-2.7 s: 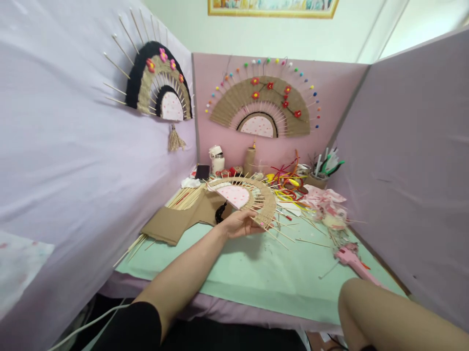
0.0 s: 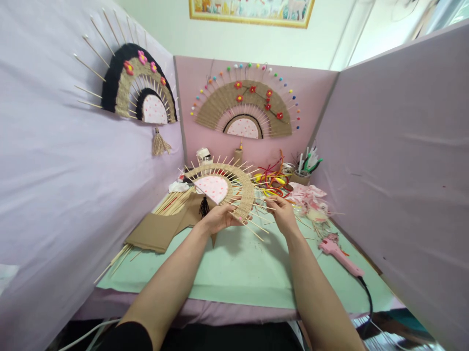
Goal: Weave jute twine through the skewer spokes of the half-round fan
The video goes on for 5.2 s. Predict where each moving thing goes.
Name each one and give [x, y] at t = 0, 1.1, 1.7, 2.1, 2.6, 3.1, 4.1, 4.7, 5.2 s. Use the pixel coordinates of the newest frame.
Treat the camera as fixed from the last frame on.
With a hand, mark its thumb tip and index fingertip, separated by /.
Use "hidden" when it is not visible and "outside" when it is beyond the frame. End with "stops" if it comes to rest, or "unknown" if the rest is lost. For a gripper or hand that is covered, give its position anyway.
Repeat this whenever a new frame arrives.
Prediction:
half-round woven fan with skewer spokes: [224, 189] [245, 198] [227, 186] [224, 185] [227, 186] [237, 190] [232, 190] [235, 192] [240, 194]
left hand: [238, 210]/[245, 198] [235, 202]/[246, 197] [224, 197]/[235, 192] [222, 195]/[231, 189] [223, 197]/[233, 192] [228, 202]/[239, 201] [221, 200]/[229, 197] [220, 199]/[230, 200] [224, 198]/[231, 204]
right hand: [266, 200]/[265, 201] [259, 206]/[256, 199] [265, 200]/[264, 200] [275, 196]/[273, 197] [275, 196]/[274, 197] [269, 197]/[267, 201] [279, 196]/[280, 201] [273, 199]/[271, 201] [271, 198]/[271, 204]

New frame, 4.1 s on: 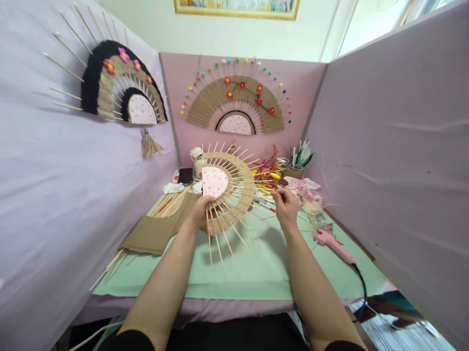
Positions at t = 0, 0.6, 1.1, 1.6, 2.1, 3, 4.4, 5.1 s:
half-round woven fan with skewer spokes: [226, 188] [229, 190] [235, 191] [223, 193] [219, 193] [229, 198] [217, 201] [228, 207]
left hand: [215, 198]/[224, 195] [215, 198]/[225, 198] [219, 196]/[226, 202] [208, 200]/[215, 201] [205, 201]/[214, 199] [212, 208]/[220, 207] [202, 203]/[205, 197] [210, 209]/[217, 200]
right hand: [273, 192]/[274, 196] [267, 194]/[266, 197] [266, 194]/[266, 200] [261, 196]/[264, 202] [268, 193]/[267, 194] [264, 195]/[264, 199] [268, 194]/[267, 196] [262, 197]/[260, 197]

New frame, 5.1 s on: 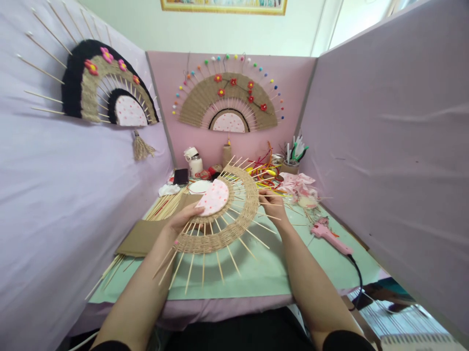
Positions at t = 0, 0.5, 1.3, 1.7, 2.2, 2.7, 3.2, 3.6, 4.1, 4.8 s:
half-round woven fan with skewer spokes: [224, 207] [230, 204] [203, 187] [221, 197] [217, 215] stops
bundle of jute twine: hidden hidden [259, 203] [277, 186] [264, 190] [234, 208] [234, 209] [232, 208] [229, 211] [218, 208]
left hand: [206, 209]/[213, 200] [211, 208]/[216, 200] [193, 197]/[202, 198] [208, 201]/[211, 199] [204, 203]/[198, 201] [232, 216]/[231, 211] [231, 218]/[231, 217] [228, 216]/[228, 201] [230, 220]/[227, 208] [227, 213]/[216, 203]
right hand: [257, 194]/[255, 195] [262, 190]/[263, 196] [257, 207]/[256, 197] [274, 187]/[279, 182] [269, 187]/[262, 185] [236, 217]/[239, 207] [234, 216]/[241, 208] [237, 214]/[237, 202] [235, 215]/[236, 213] [247, 204]/[248, 204]

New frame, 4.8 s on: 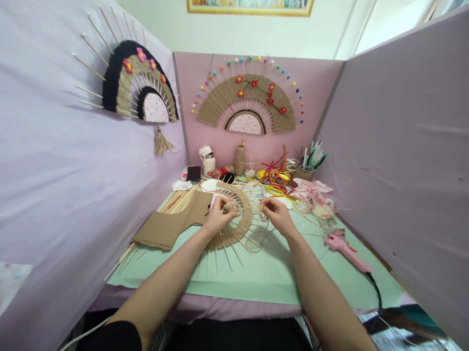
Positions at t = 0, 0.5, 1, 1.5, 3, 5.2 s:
bundle of jute twine: [231, 208] [222, 204] [227, 204] [239, 211] [244, 214] [279, 213]
left hand: [239, 213]/[229, 202] [221, 194]/[221, 191] [233, 205]/[229, 198] [240, 217]/[236, 203] [238, 219]/[238, 217] [219, 207]/[216, 198]
right hand: [261, 206]/[261, 207] [284, 198]/[283, 199] [291, 210]/[290, 206] [249, 213]/[247, 208] [252, 215]/[250, 212] [255, 210]/[249, 206]

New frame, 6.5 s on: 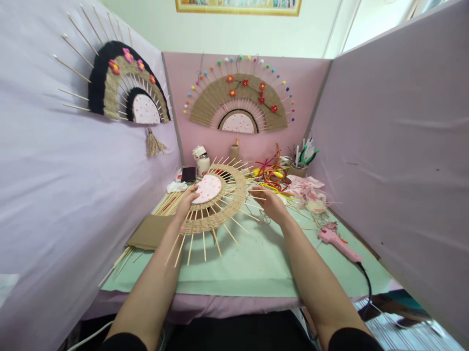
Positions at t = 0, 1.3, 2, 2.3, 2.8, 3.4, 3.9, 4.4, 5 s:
half-round woven fan with skewer spokes: [218, 196] [220, 196] [223, 198] [225, 198] [239, 214] [237, 218] [235, 220] [232, 221] [233, 227]
bundle of jute twine: [265, 214] [268, 214] [271, 209] [272, 209] hidden hidden [275, 208] stops
left hand: [200, 193]/[200, 185] [200, 194]/[201, 184] [203, 196]/[204, 186] [206, 197]/[207, 186] [220, 213]/[225, 199] [221, 204]/[225, 203] [221, 207]/[226, 205] [220, 207]/[226, 207] [221, 211]/[226, 213]
right hand: [262, 191]/[254, 188] [262, 191]/[264, 196] [269, 188]/[269, 191] [271, 188]/[272, 192] [263, 189]/[264, 194] [261, 191]/[262, 195] [269, 190]/[271, 192] [277, 186]/[279, 188] [278, 189]/[280, 189]

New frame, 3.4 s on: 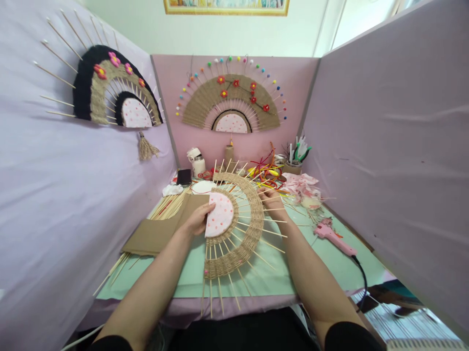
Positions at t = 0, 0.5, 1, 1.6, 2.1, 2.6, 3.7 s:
half-round woven fan with skewer spokes: [233, 218] [231, 221] [229, 222] [230, 228] [228, 223] [233, 226] [233, 229]
left hand: [217, 205]/[221, 204] [217, 208]/[222, 206] [216, 209]/[222, 208] [218, 212]/[222, 214] [215, 208]/[223, 208] stops
right hand: [256, 190]/[257, 195] [263, 189]/[266, 191] [271, 184]/[274, 187] [272, 188]/[274, 188] [274, 185]/[274, 190] [258, 193]/[258, 196] [273, 184]/[271, 185]

